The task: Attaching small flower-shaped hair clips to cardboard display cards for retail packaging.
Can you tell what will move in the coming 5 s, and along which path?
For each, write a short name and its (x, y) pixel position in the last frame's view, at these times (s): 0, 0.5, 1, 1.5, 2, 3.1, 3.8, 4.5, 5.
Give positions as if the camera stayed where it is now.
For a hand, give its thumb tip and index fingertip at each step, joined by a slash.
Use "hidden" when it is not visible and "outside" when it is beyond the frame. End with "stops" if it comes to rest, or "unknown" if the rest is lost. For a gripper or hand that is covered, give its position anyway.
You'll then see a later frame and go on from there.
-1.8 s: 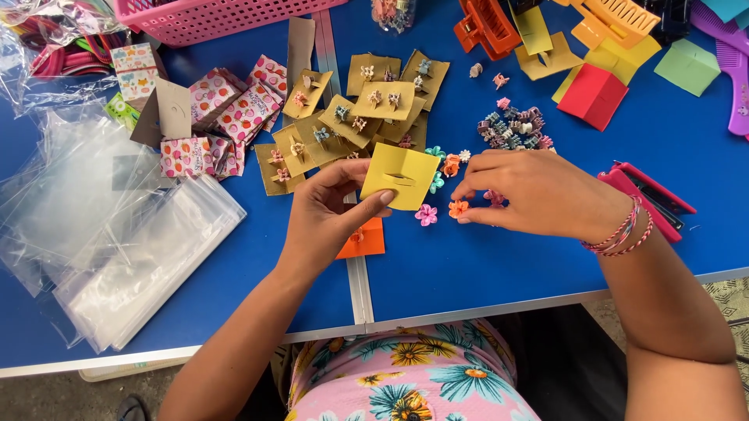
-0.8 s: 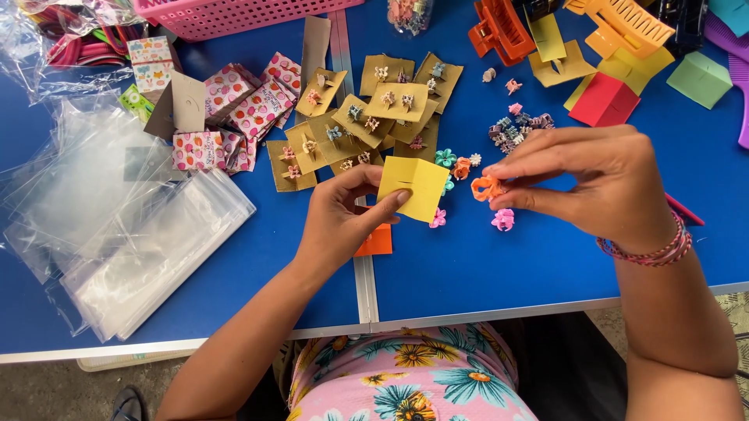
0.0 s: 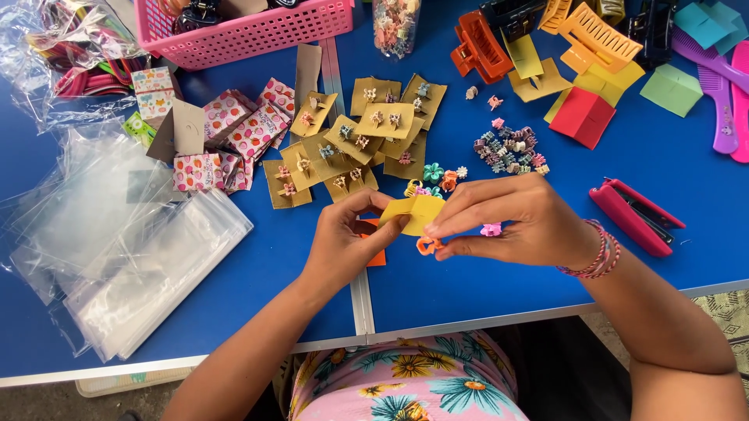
yellow display card: (412, 214) (408, 205) (412, 202) (405, 206) (405, 202) (407, 195) (407, 193) stops
orange flower hair clip: (428, 246) (426, 214) (424, 213) (422, 207) (421, 205) (422, 202) stops
left hand: (404, 220)/(404, 208) (405, 227)/(408, 199) (402, 224)/(410, 206) (400, 222)/(406, 203) (403, 225)/(408, 203) (399, 222)/(402, 194) stops
right hand: (449, 262)/(435, 233) (441, 229)/(435, 202) (439, 226)/(434, 204) (437, 220)/(432, 209) (437, 226)/(431, 211) (438, 223)/(432, 212) (436, 222)/(429, 209) (428, 218)/(432, 206) (430, 220)/(429, 209)

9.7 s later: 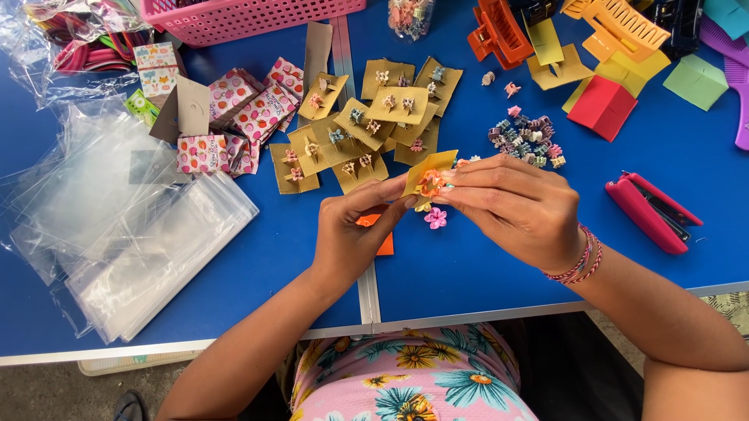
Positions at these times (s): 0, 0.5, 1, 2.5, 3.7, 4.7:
yellow display card: (428, 177) (428, 180) (427, 185) (409, 204) (426, 185) (349, 217)
orange flower hair clip: (431, 184) (433, 187) (436, 194) (438, 207) (437, 196) (349, 220)
left hand: (410, 208)/(410, 175) (411, 206)/(414, 169) (411, 206)/(413, 164) (410, 209)/(404, 196) (416, 207)/(415, 189) (339, 197)/(360, 175)
right hand: (442, 208)/(446, 195) (443, 211)/(445, 198) (447, 217)/(449, 198) (455, 219)/(452, 193) (443, 220)/(449, 199) (462, 188)/(472, 172)

